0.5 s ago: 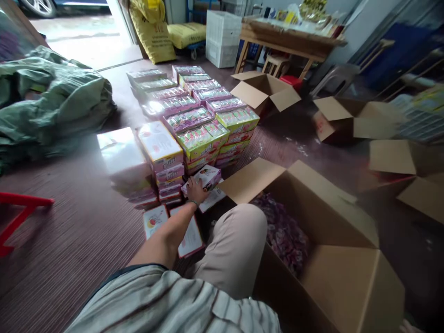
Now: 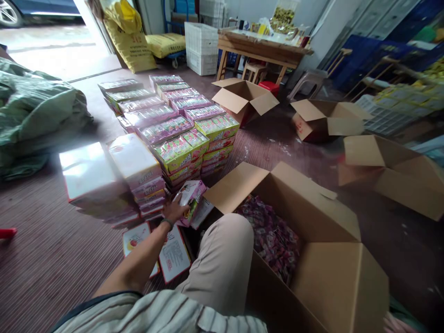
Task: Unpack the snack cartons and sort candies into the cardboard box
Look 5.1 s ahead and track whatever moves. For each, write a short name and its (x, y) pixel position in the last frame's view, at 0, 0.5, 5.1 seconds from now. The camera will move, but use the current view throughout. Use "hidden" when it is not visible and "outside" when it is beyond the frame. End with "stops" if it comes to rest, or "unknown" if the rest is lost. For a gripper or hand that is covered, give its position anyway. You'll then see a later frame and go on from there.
purple passion fruit snack carton: (204, 188) (237, 184) hidden

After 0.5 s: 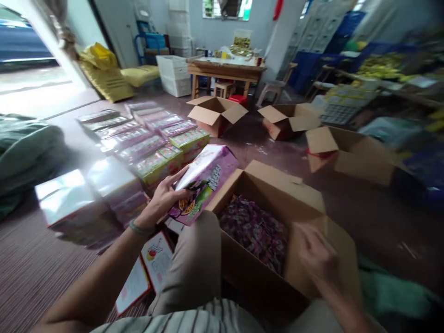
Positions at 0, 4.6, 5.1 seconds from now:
purple passion fruit snack carton: (201, 182) hidden (317, 209)

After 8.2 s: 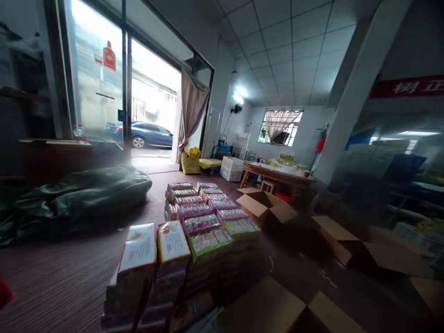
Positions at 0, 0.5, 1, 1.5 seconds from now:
red and white snack carton: hidden hidden (276, 331) outside

